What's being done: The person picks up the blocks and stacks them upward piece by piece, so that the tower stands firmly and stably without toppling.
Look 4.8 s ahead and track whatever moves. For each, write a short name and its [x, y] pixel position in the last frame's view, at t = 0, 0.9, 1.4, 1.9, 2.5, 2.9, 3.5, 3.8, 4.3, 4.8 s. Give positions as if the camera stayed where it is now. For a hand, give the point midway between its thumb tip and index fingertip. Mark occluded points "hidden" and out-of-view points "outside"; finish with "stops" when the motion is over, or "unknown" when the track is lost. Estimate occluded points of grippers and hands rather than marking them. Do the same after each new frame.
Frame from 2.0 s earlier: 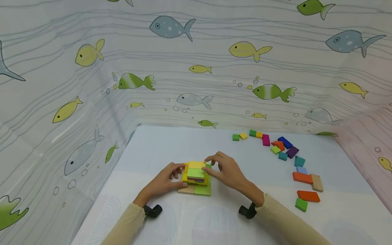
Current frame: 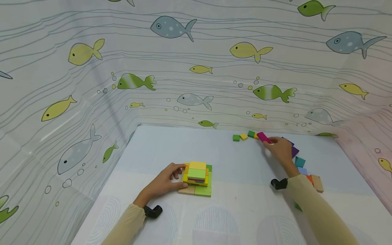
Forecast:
magenta rectangular block: [263, 137] [216, 152] [199, 163] stops
orange rectangular block: [309, 178] [309, 178] [309, 178] [309, 178] [309, 178] [303, 178] [300, 179] [291, 174] [259, 169] [223, 171]
right hand: [263, 141] [217, 156] [200, 166] [209, 163] [288, 174] [303, 180] [301, 182] [292, 179] [259, 172] [223, 174]

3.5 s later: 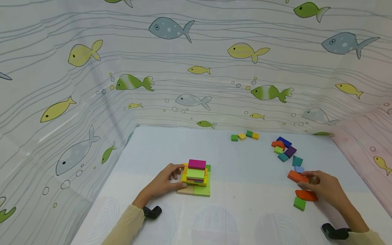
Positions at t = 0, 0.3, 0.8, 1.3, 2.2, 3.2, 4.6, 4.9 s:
orange rectangular block: [298, 178] [288, 173] [257, 168] [222, 171] [196, 172] stops
red-orange rectangular block: [306, 195] [306, 195] [306, 195] [306, 195] [306, 195] [306, 195] [293, 180] [277, 172]
right hand: [299, 181] [290, 178] [258, 171] [222, 174] [195, 175] [287, 183] [295, 185] [278, 176]

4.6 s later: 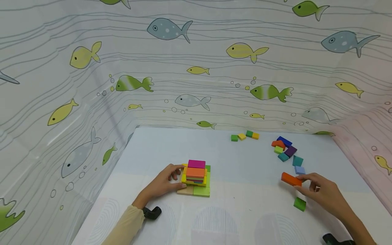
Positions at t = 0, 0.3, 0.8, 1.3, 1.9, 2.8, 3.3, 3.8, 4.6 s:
red-orange rectangular block: [292, 180] [275, 172] [247, 163] [217, 160] [197, 161] stops
natural wood rectangular block: [314, 182] [314, 182] [314, 182] [314, 182] [314, 182] [314, 182] [315, 181] [315, 181] [291, 167]
right hand: [294, 185] [277, 176] [248, 167] [218, 163] [198, 164] [260, 163] [311, 180] [317, 188] [294, 171]

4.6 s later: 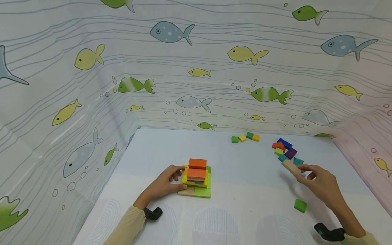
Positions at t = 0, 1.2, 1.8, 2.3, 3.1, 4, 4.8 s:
natural wood rectangular block: [292, 168] [216, 168] [196, 172] stops
right hand: [294, 173] [218, 172] [199, 176] [198, 173] [201, 164] [289, 151] [300, 169]

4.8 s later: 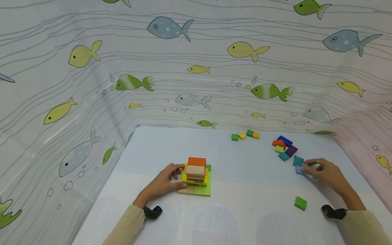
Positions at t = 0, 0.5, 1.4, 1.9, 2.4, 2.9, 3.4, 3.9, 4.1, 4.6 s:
light blue square block: [300, 170] [294, 167] [236, 152] [205, 157] [193, 159] stops
green square block: [301, 203] [301, 203] [301, 203] [301, 203] [301, 203] [301, 203] [301, 203] [300, 202] [299, 200] [272, 176]
right hand: [300, 168] [292, 168] [234, 154] [202, 159] [190, 161] [204, 157] [268, 179] [299, 203] [297, 202] [271, 179]

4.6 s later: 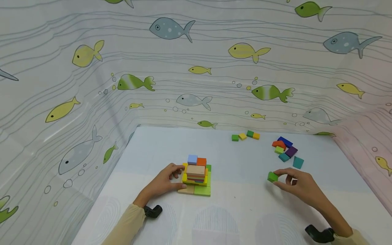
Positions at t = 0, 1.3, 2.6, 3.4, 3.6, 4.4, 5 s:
green square block: [273, 177] [202, 159] stops
green square block: [235, 137] [235, 137] [235, 137] [230, 139] [227, 143] [194, 168] [192, 168]
right hand: [272, 180] [200, 162] [234, 138] [228, 141] [226, 145] [193, 171] [198, 160]

